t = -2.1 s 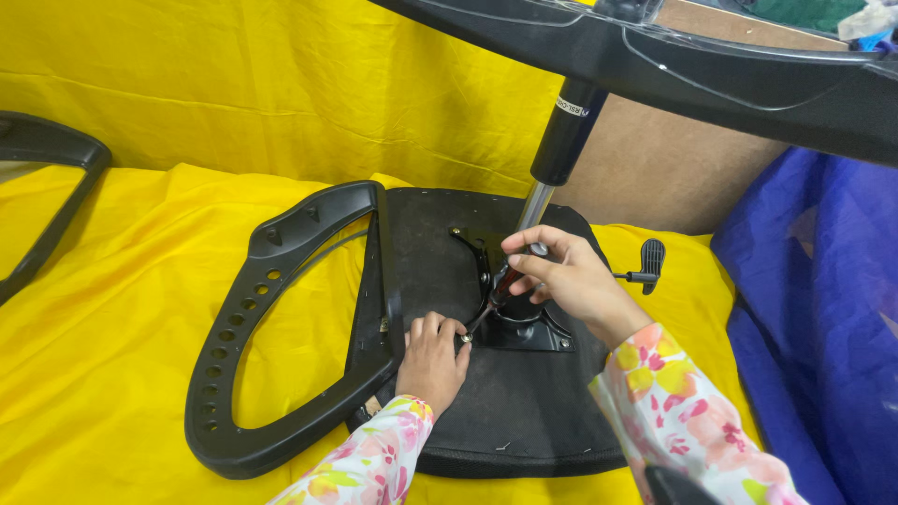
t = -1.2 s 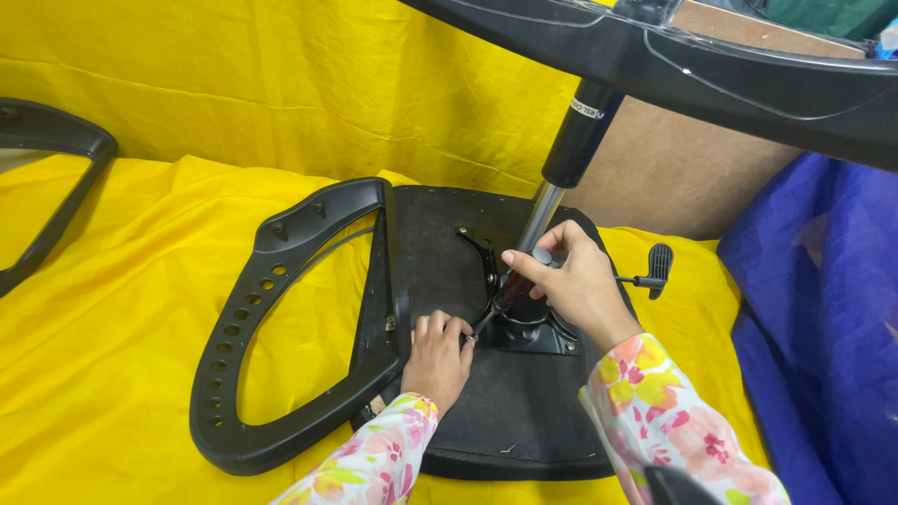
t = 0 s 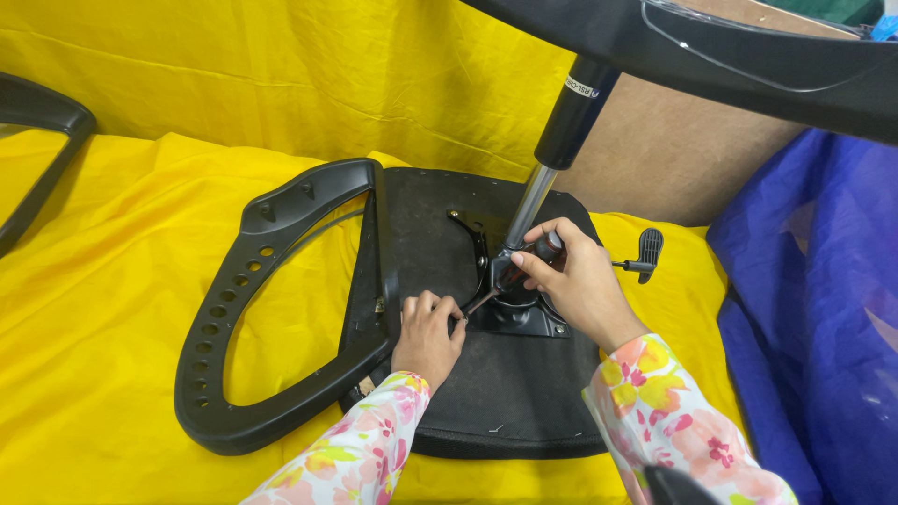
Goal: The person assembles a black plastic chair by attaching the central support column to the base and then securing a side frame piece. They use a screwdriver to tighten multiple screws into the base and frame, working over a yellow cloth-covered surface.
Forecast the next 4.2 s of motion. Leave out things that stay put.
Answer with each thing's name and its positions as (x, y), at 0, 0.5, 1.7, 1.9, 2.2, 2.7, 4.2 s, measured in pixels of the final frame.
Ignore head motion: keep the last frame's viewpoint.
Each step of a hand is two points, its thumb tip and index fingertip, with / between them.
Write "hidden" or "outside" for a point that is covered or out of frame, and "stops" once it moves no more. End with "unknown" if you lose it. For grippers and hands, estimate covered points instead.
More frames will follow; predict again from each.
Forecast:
screwdriver with red and black handle: (508, 281) (548, 291) (657, 326) (652, 327) (652, 333) (647, 328) (636, 318)
left hand: (462, 327)/(456, 319) (453, 324)/(451, 310) (506, 333)/(476, 276) stops
right hand: (516, 256)/(530, 244) (586, 290)/(595, 303) (631, 354)/(649, 355) (630, 358)/(646, 353) (631, 361)/(649, 357) (615, 345)/(645, 360) (620, 348)/(633, 347)

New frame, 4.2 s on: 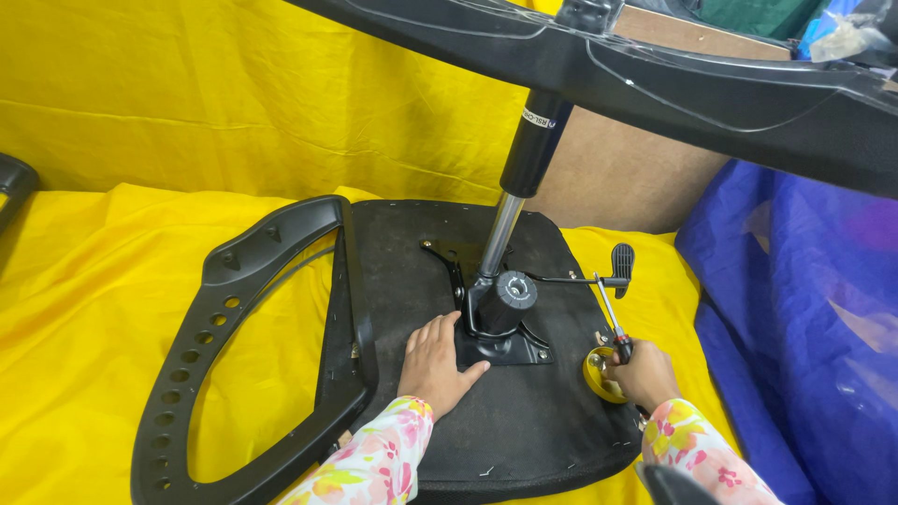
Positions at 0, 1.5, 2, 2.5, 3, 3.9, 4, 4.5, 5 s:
screwdriver with red and black handle: (619, 337) (564, 237) (560, 242) (567, 250) (559, 251) (572, 252) (582, 245) (562, 216) (546, 214)
left hand: (485, 364)/(453, 310) (509, 254)/(492, 245) (486, 280)/(487, 257) (481, 296)/(483, 266) (482, 296)/(483, 269) (483, 299)/(483, 265) (483, 309)/(482, 266) (476, 350)/(458, 312) (472, 346)/(459, 318)
right hand: (607, 369)/(620, 367) (533, 247)/(545, 244) (534, 253)/(532, 252) (533, 252)/(526, 254) (535, 255)/(537, 260) (557, 230)/(562, 246) (563, 236)/(571, 246) (565, 209)/(575, 193) (546, 206)/(559, 192)

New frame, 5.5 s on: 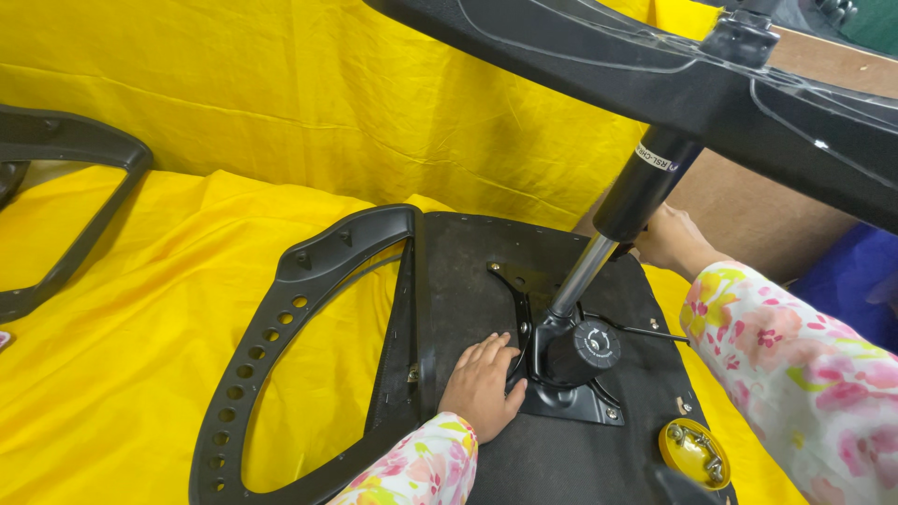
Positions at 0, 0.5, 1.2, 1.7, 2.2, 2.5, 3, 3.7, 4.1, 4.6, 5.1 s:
screwdriver with red and black handle: (622, 251) (624, 246) (621, 247) (619, 246) (620, 241) (616, 240) (619, 232) (625, 237) (605, 243) (598, 245) (593, 247)
small silver screw: hidden hidden hidden hidden hidden hidden (596, 271) (601, 269) (584, 278) (581, 290) (590, 290)
left hand: (521, 382)/(513, 351) (524, 380)/(515, 350) (521, 379)/(513, 348) (520, 382)/(511, 349) (516, 387)/(510, 353) (518, 405)/(503, 362) (527, 406)/(481, 351) (555, 459)/(504, 415) (533, 475)/(480, 436) (505, 424)/(448, 425) (470, 395)/(429, 393)
right hand: (632, 239)/(626, 218) (640, 214)/(633, 208) (636, 221)/(634, 202) (635, 218)/(637, 210) (622, 229)/(623, 215) (626, 210)/(629, 199) (624, 211)/(618, 201) (639, 209)/(628, 210) (615, 224)/(604, 221) (606, 216)/(596, 218) (595, 225)/(578, 222)

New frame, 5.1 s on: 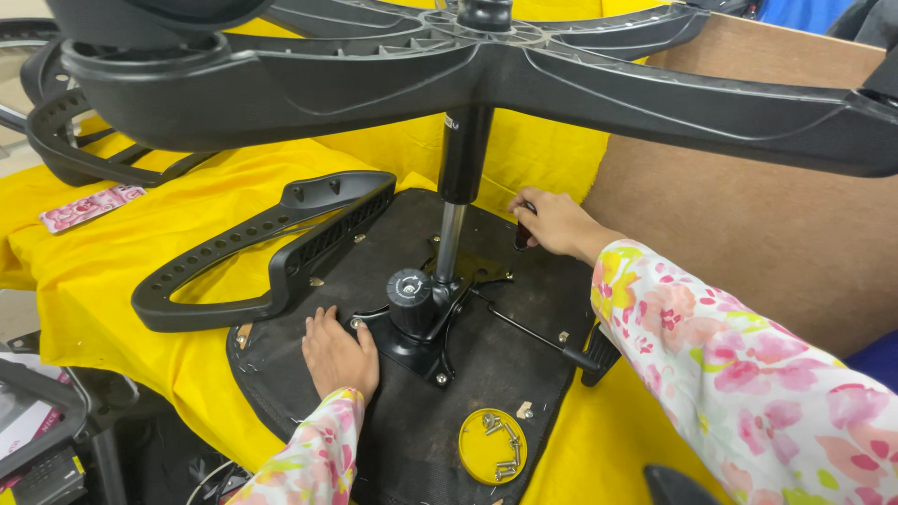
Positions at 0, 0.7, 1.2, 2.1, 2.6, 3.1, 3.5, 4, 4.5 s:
screwdriver with red and black handle: (522, 236) (530, 237) (523, 235) (524, 243) (524, 242) (526, 240) (528, 247) (535, 248) (544, 249)
left hand: (360, 323)/(330, 307) (370, 328)/(344, 308) (367, 327)/(351, 303) stops
right hand: (520, 211)/(516, 210) (536, 209)/(536, 212) (519, 201)/(516, 198) (522, 234)/(528, 225) (518, 235)/(524, 221) (526, 229)/(530, 222) (532, 253)/(524, 236) (537, 227)/(550, 233) (556, 246)/(553, 231)

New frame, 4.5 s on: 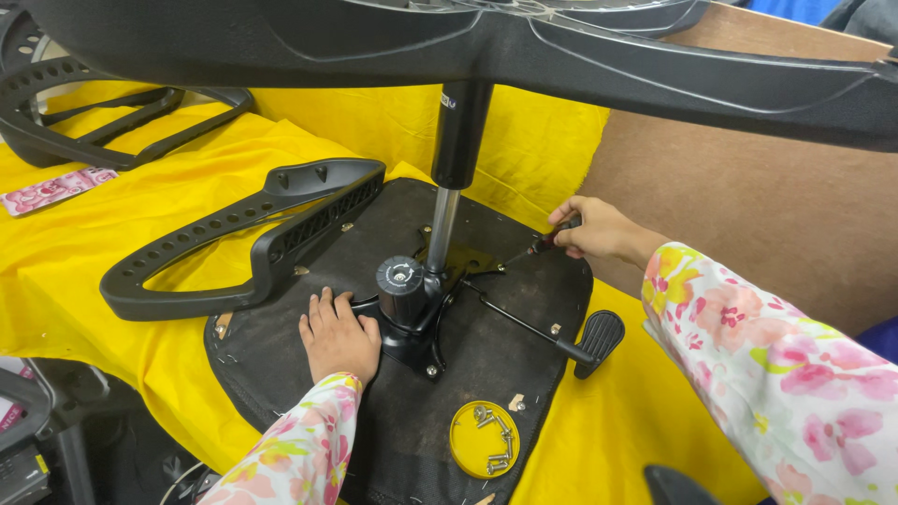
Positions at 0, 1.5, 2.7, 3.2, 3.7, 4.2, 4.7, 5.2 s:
screwdriver with red and black handle: (543, 243) (530, 236) (532, 234) (524, 234) (527, 235) (531, 236) (524, 229) (521, 229)
right hand: (555, 239)/(552, 225) (534, 228)/(530, 218) (532, 211)/(552, 221) (524, 210)/(527, 210) (537, 211)/(537, 195) (536, 208)/(540, 178) (525, 204)/(529, 205) (520, 210)/(523, 200)

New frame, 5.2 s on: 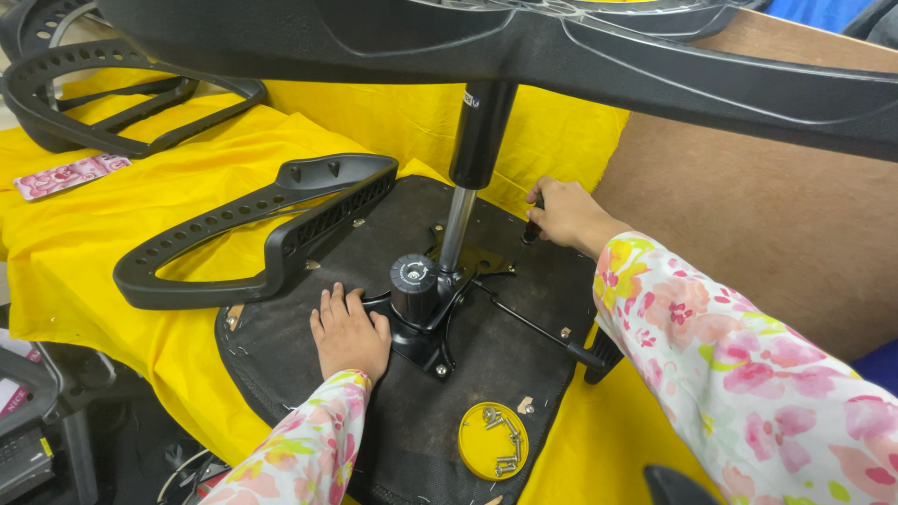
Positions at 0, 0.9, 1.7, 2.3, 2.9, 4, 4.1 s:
right hand: (532, 213)/(535, 202) (538, 209)/(546, 208) (549, 216)/(562, 221) (537, 216)/(546, 216) (541, 221)/(547, 220) (537, 222)/(552, 198) (544, 226)/(548, 208)

